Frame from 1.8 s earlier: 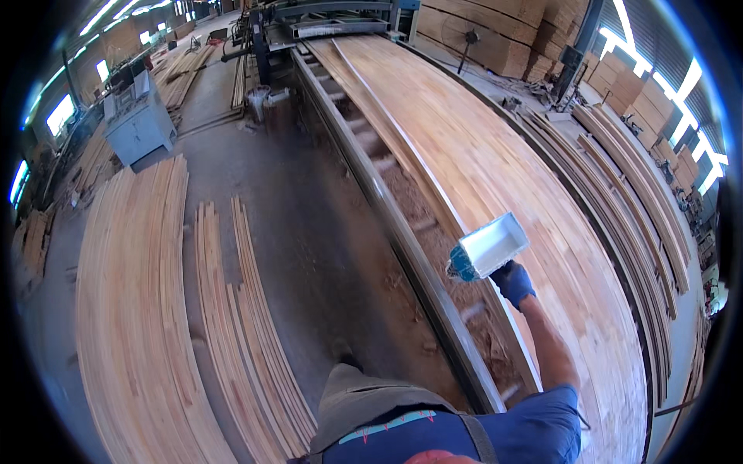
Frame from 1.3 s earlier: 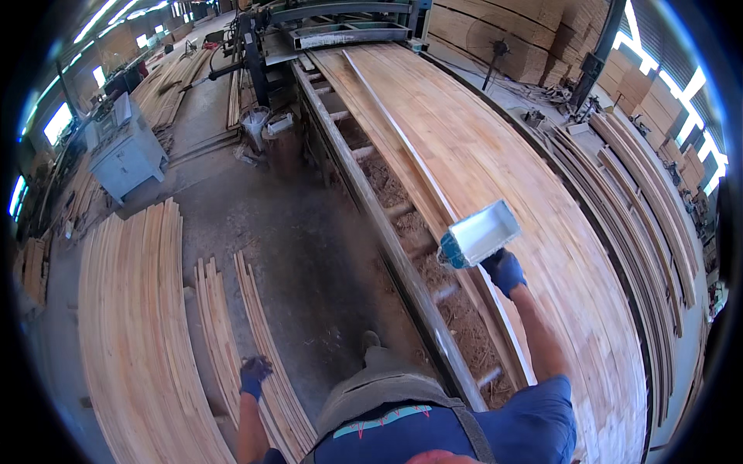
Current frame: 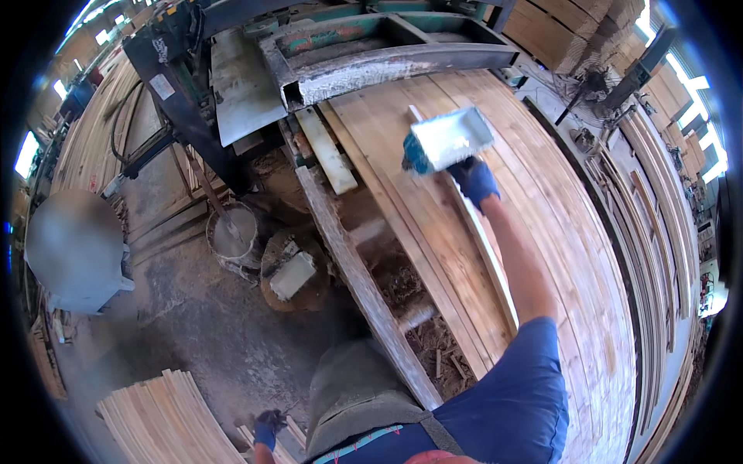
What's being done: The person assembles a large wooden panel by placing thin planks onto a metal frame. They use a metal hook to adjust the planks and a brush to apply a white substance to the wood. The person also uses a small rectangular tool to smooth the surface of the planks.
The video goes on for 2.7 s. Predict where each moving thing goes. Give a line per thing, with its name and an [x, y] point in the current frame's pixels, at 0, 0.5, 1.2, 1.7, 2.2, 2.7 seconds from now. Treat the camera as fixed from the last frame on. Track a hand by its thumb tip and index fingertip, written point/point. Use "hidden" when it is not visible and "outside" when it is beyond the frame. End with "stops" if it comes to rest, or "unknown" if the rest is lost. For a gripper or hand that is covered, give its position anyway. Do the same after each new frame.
blue and white glue applicator box: [448, 140] [414, 97] [291, 271] [302, 272] [287, 270] [287, 270]
long thin wooden strip: [497, 278] [497, 278] [497, 278] [497, 278] [497, 278] [542, 443]
left hand: [271, 411]/[276, 411] [272, 421]/[276, 422] [214, 395]/[221, 398] [216, 417]/[222, 419] [228, 349]/[234, 352] [408, 420]/[412, 420]
right hand: [449, 164]/[455, 166] [418, 120]/[424, 125] [308, 292]/[314, 292] [315, 292]/[324, 293] [348, 374]/[368, 361] [535, 443]/[550, 434]

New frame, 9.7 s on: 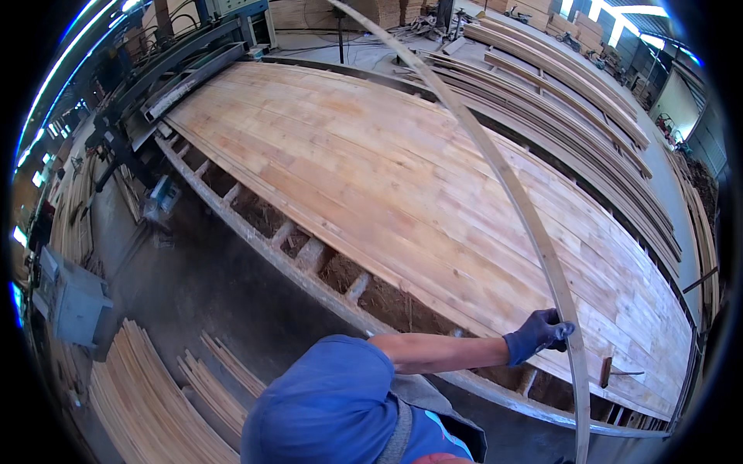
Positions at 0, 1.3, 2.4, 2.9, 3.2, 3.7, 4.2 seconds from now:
long thin wooden strip: [563, 304] [519, 268] [605, 220] [611, 211] [614, 206] [620, 197] [597, 203]
left hand: [571, 323]/[571, 325] [478, 213]/[479, 219] [437, 230]/[429, 210] [435, 234]/[433, 214] [437, 232]/[433, 212] [431, 229]/[430, 214] [416, 234]/[417, 216]
right hand: outside [603, 362]/[598, 356] [634, 248]/[627, 243] unknown

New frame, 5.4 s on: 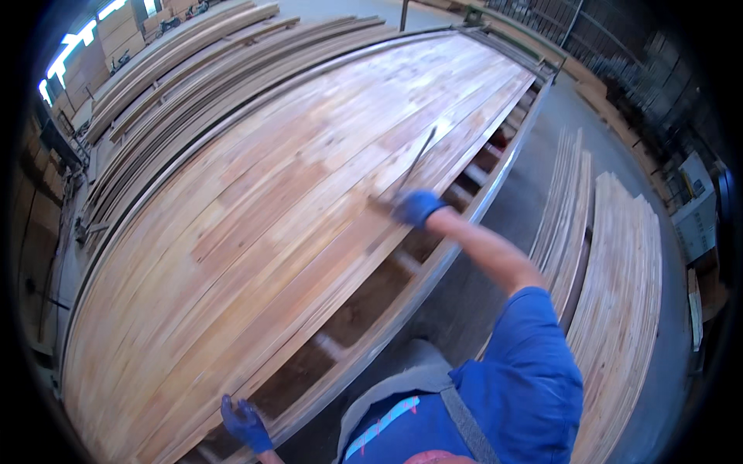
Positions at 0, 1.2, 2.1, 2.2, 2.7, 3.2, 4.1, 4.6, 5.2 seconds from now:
metal hook with T-handle: [411, 171] [535, 106] [500, 61] [489, 55] [459, 45] [457, 39] [506, 79] [501, 77] [496, 73]
left hand: [237, 403]/[225, 399] [549, 133]/[549, 137] [504, 96]/[494, 89] [502, 97]/[494, 90] [503, 99]/[494, 94] [504, 100]/[494, 95] [513, 104]/[501, 92] [510, 103]/[498, 94] [511, 93]/[499, 88]
right hand: [397, 215]/[397, 204] [559, 145]/[556, 141] [506, 64]/[502, 65] [495, 56]/[491, 58] [462, 46]/[460, 47] [459, 42]/[458, 43] [522, 91]/[521, 90] [519, 91]/[516, 86] [515, 88]/[510, 86]

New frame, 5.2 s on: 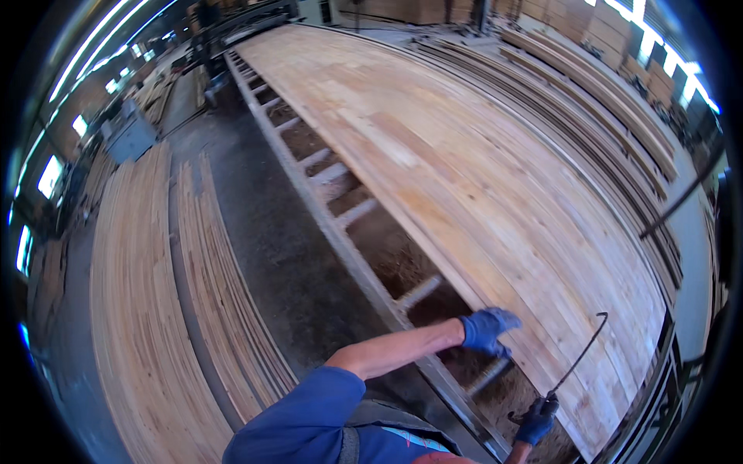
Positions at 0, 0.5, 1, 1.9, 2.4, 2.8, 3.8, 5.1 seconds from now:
metal hook with T-handle: [575, 364] [356, 169] [244, 119] [201, 86] [206, 72] [215, 62] [233, 30] [232, 31]
left hand: [506, 351]/[518, 323] [297, 200]/[302, 190] [202, 286]/[208, 294] [202, 89]/[206, 89] [204, 74]/[207, 75] [216, 63]/[219, 64] [211, 73]/[212, 75] [246, 47]/[250, 43]
right hand: [538, 400]/[546, 396] [352, 199]/[354, 198] [246, 123]/[251, 130] [211, 76]/[213, 77] [214, 70]/[215, 67] [216, 64]/[218, 64] [228, 32]/[232, 31] [249, 52]/[255, 44]

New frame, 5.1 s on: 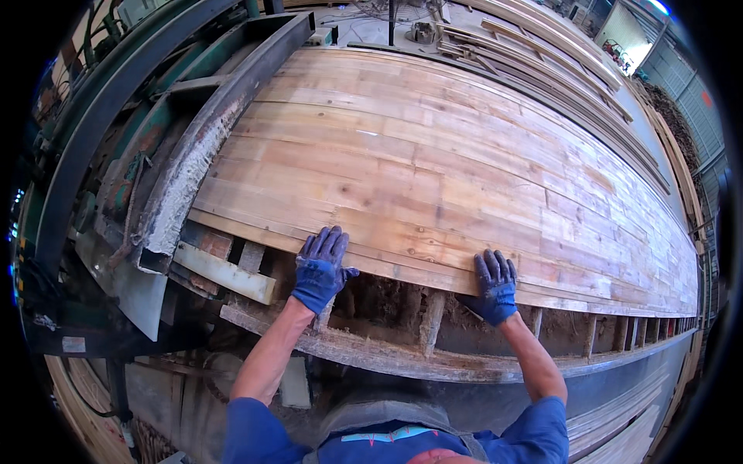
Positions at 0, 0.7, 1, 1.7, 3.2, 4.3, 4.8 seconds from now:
left hand: [357, 270]/[346, 236] [322, 295]/[303, 256] [142, 302]/[126, 282] [234, 366]/[227, 349] [276, 302]/[270, 277] [285, 290]/[271, 272] [278, 292]/[267, 275]
right hand: [462, 299]/[481, 257] [481, 279]/[489, 242] [477, 294]/[483, 260] [471, 287]/[483, 249] [472, 323]/[474, 296] [455, 314]/[469, 281] [471, 327]/[482, 303]

